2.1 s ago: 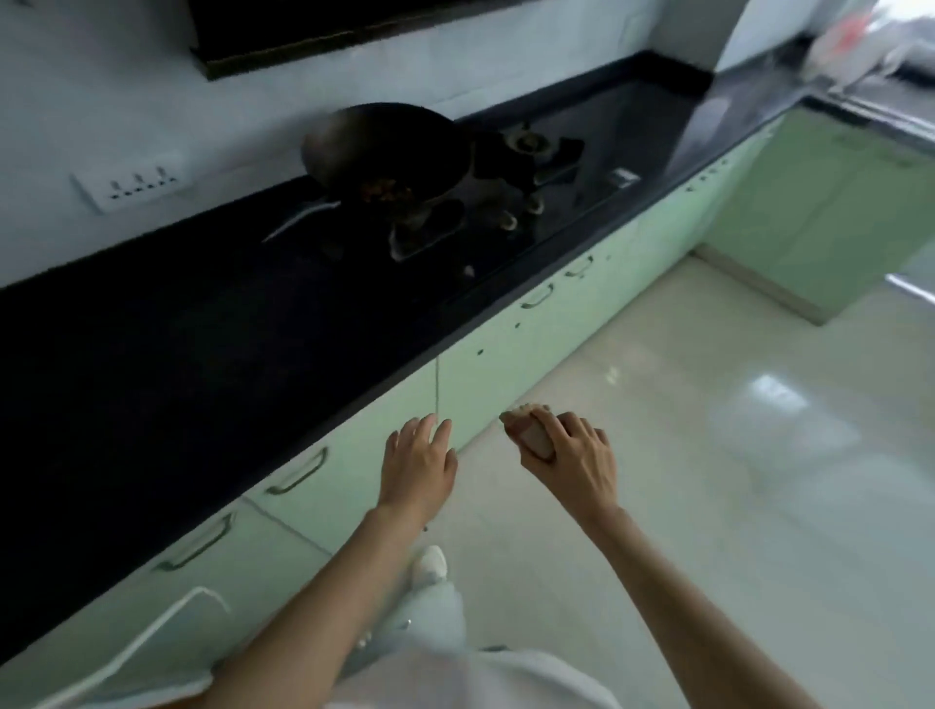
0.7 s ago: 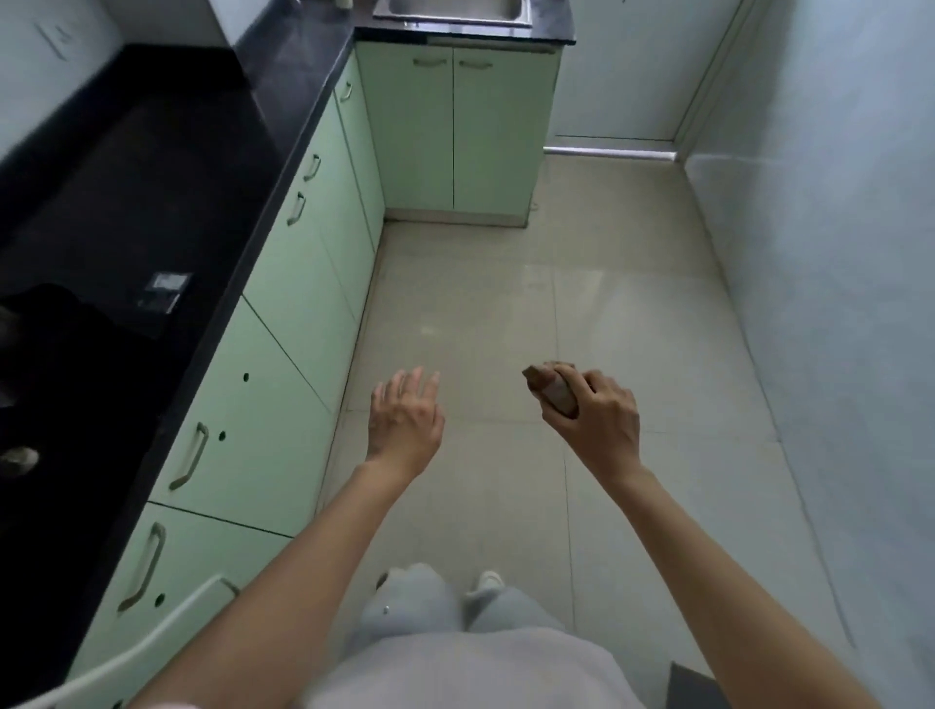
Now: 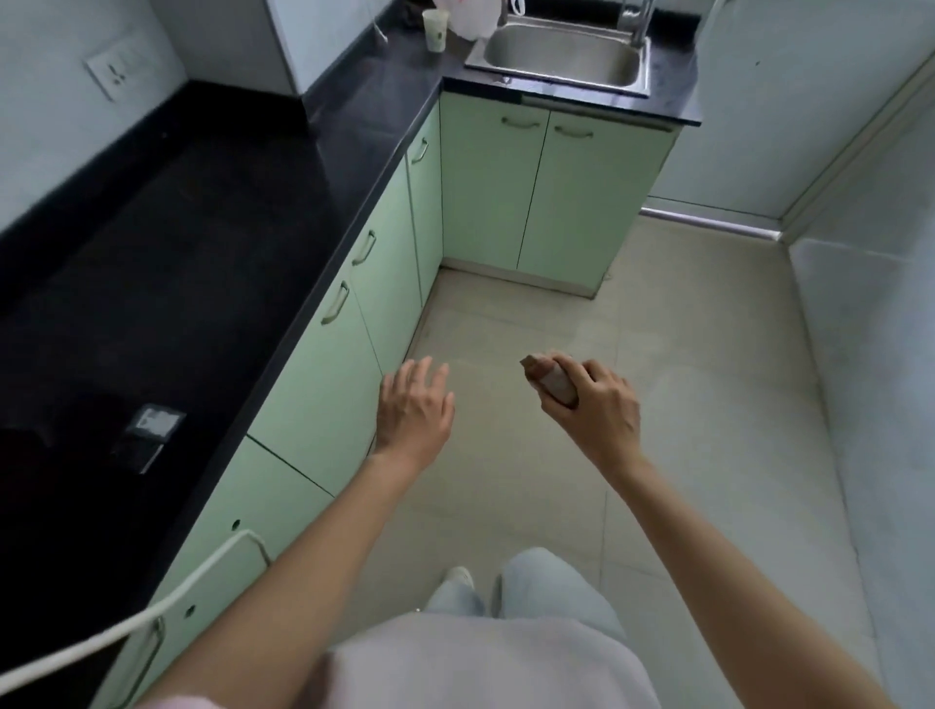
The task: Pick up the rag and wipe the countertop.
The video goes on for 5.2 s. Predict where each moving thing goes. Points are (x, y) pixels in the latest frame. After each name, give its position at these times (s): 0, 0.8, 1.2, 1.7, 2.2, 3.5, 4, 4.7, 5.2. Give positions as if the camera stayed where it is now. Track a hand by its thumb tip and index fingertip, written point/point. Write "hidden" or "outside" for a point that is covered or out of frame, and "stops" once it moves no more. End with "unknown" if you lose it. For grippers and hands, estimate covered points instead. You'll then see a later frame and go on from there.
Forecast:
pink and white checked rag: (554, 380) (450, 178) (387, 154) (338, 142) (301, 142) (250, 147) (284, 168) (270, 168) (210, 140)
left hand: (444, 399)/(436, 374) (382, 228)/(371, 215) (338, 198)/(324, 188) (299, 192)/(284, 187) (284, 201)/(266, 203) (281, 200)/(263, 206) (284, 208)/(264, 207) stops
right hand: (546, 394)/(557, 359) (451, 188)/(449, 171) (387, 160)/(383, 146) (341, 151)/(333, 135) (308, 148)/(294, 133) (260, 150)/(241, 142) (300, 172)/(279, 170) (283, 173)/(263, 170) (225, 148)/(202, 139)

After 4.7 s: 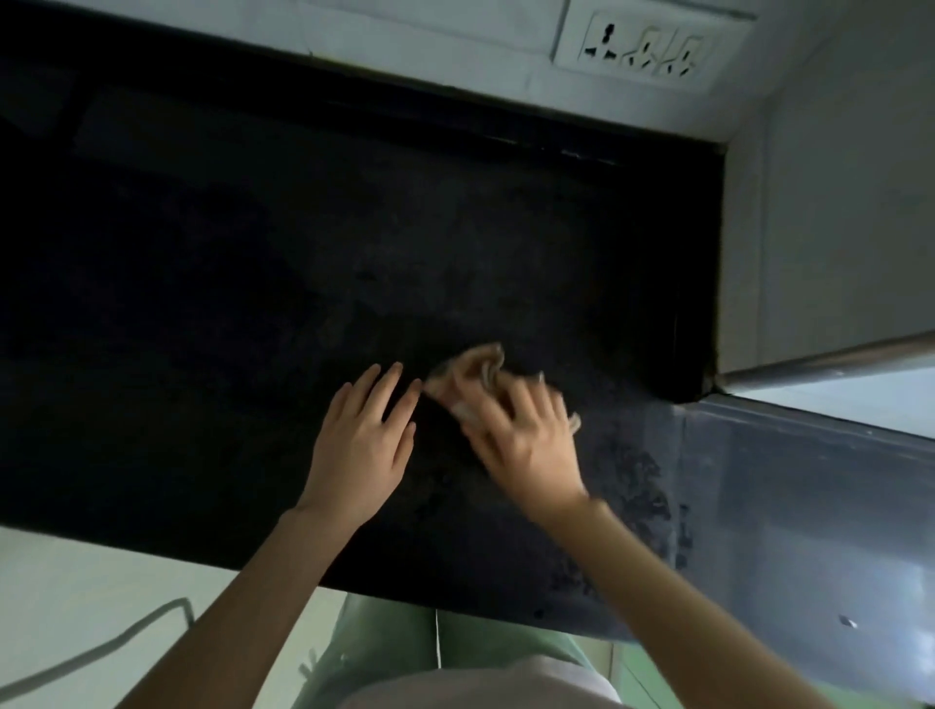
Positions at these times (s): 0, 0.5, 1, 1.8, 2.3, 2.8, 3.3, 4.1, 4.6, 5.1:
pink and white checked rag: (482, 383) (558, 237) (585, 304) (639, 227) (633, 292) (646, 293) (601, 188) (608, 200) (584, 291) (543, 247)
right hand: (474, 412)/(473, 371) (551, 267)/(560, 223) (587, 325)/(594, 282) (621, 243)/(648, 212) (613, 313)/(632, 282) (624, 316)/(647, 285) (589, 210)/(594, 169) (601, 220)/(610, 188) (568, 307)/(579, 288) (530, 267)/(534, 243)

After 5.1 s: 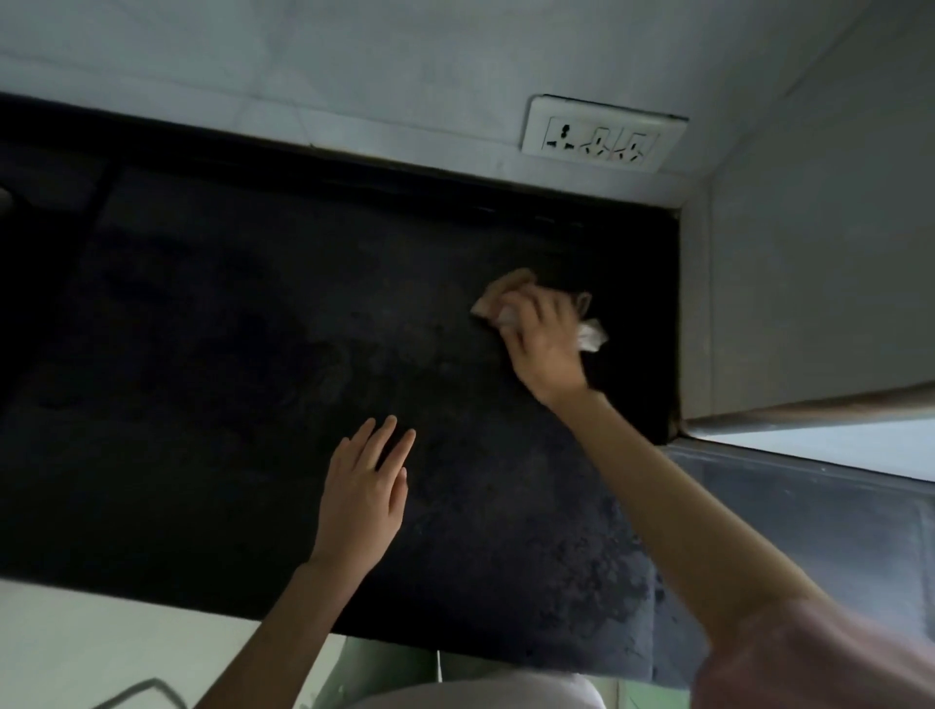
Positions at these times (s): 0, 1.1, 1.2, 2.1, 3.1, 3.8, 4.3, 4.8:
pink and white checked rag: (522, 304) (550, 378) (556, 366) (601, 531) (628, 540) (616, 538) (443, 585) (380, 562)
left hand: (399, 468)/(405, 435) (403, 476)/(405, 436) (403, 478)/(405, 435) (441, 565)/(453, 521) (440, 566)/(454, 523) (436, 559)/(452, 518) (328, 582)/(331, 535) (272, 574)/(272, 528)
right hand: (511, 323)/(513, 300) (541, 395)/(548, 370) (547, 379)/(559, 354) (586, 549)/(606, 520) (618, 562)/(634, 527) (601, 560)/(617, 526) (444, 613)/(439, 576) (381, 590)/(372, 553)

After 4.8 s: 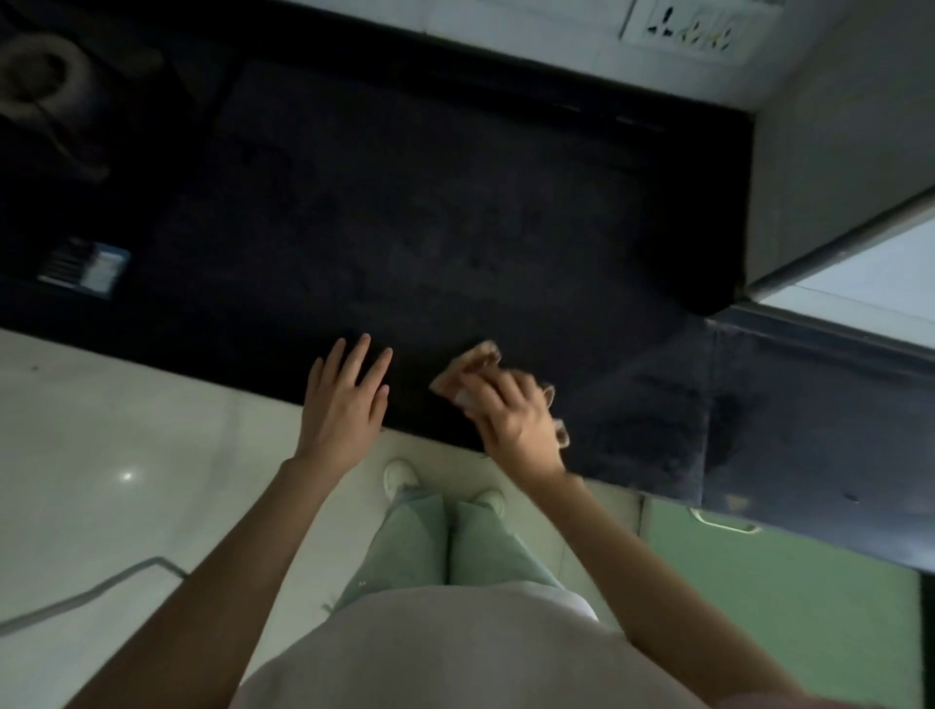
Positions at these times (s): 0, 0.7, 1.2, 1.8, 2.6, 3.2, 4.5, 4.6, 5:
pink and white checked rag: (476, 380) (423, 393) (522, 220) (530, 185) (581, 157) (524, 114) (477, 128) (471, 138) (413, 278)
left hand: (378, 392)/(379, 356) (373, 388)/(378, 357) (374, 386)/(376, 356) (375, 378)/(376, 358) (437, 287)/(433, 262) (434, 291)/(433, 260) (409, 282)/(405, 252) (384, 288)/(377, 255) (318, 299)/(315, 270)
right hand: (476, 402)/(470, 372) (423, 414)/(416, 387) (519, 237)/(524, 212) (528, 201)/(535, 171) (575, 177)/(580, 148) (527, 129)/(526, 102) (477, 143)/(475, 113) (469, 156)/(465, 123) (424, 300)/(410, 270)

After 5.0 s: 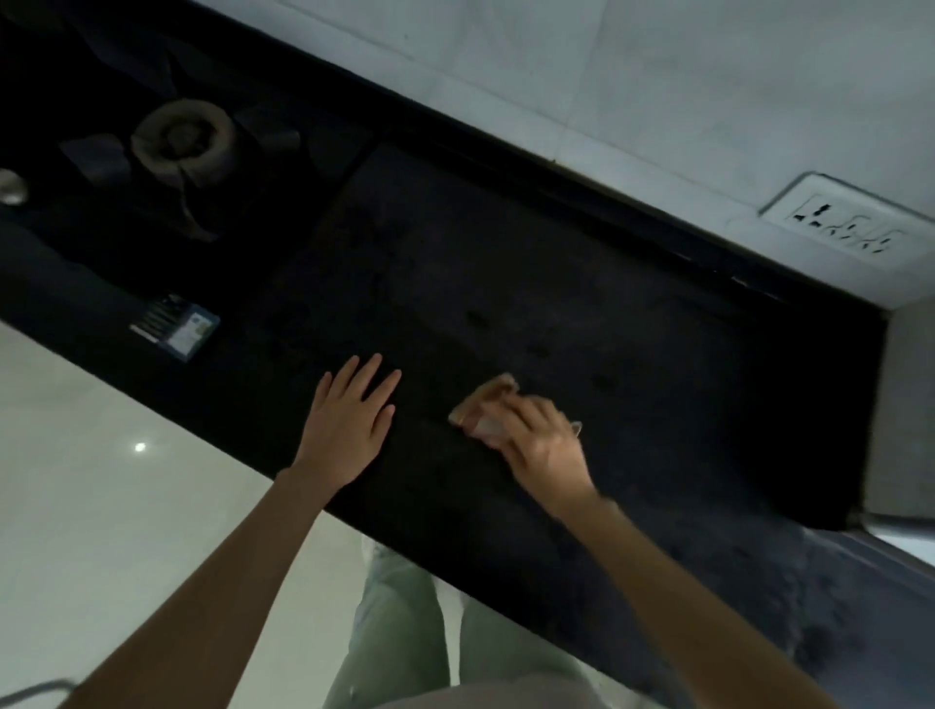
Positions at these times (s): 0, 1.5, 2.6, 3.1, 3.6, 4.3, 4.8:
pink and white checked rag: (491, 411) (503, 226) (438, 422) (531, 410) (422, 483) (405, 414) (367, 376)
left hand: (389, 406)/(391, 372) (383, 408)/(391, 378) (379, 412)/(390, 378) (380, 417)/(393, 375) (288, 446)/(312, 414) stops
right hand: (497, 437)/(490, 402) (501, 237)/(504, 215) (437, 449)/(436, 414) (517, 426)/(540, 395) (413, 510)/(428, 479) (400, 441)/(407, 407) (357, 401)/(369, 365)

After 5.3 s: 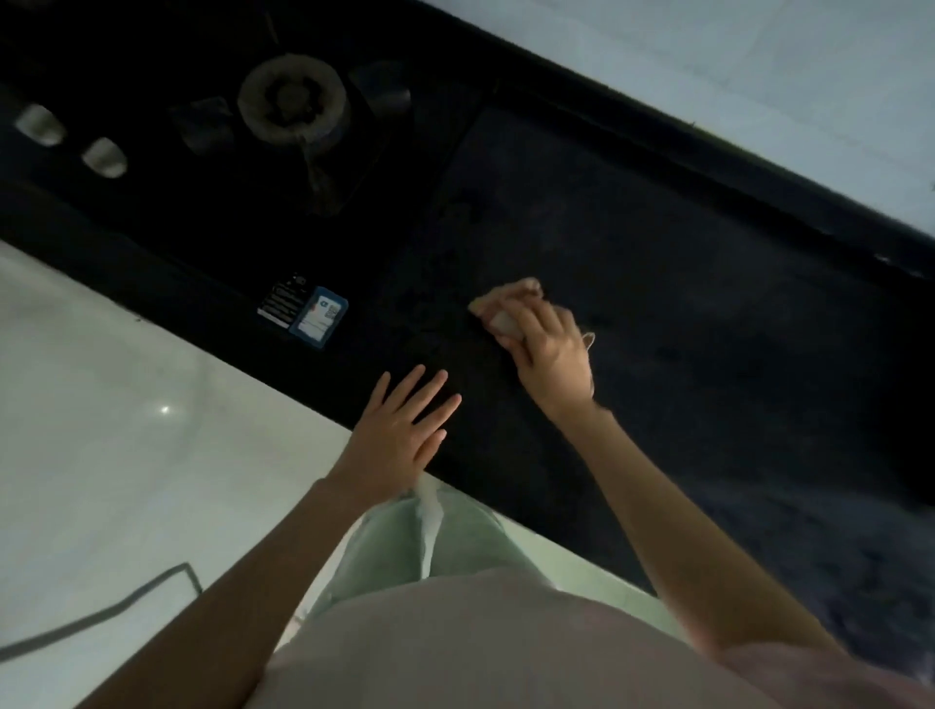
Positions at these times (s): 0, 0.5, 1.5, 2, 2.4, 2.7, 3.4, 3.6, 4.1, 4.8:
pink and white checked rag: (510, 310) (539, 205) (499, 259) (483, 149) (466, 178) (479, 131) (451, 206) (419, 332) (454, 201) (481, 273)
left hand: (439, 430)/(449, 400) (431, 411)/(436, 378) (425, 391)/(424, 362) (428, 388)/(429, 360) (427, 390)/(427, 358) (427, 390)/(427, 358) (356, 402)/(355, 376) (314, 406)/(318, 380) (309, 418)/(320, 386) (306, 417)/(320, 381)
right hand: (513, 336)/(513, 301) (538, 229)/(540, 193) (508, 283)/(501, 250) (492, 172)/(485, 138) (472, 197)/(464, 166) (485, 158)/(483, 124) (452, 230)/(444, 192) (428, 355)/(419, 322) (447, 222)/(451, 192) (472, 294)/(484, 260)

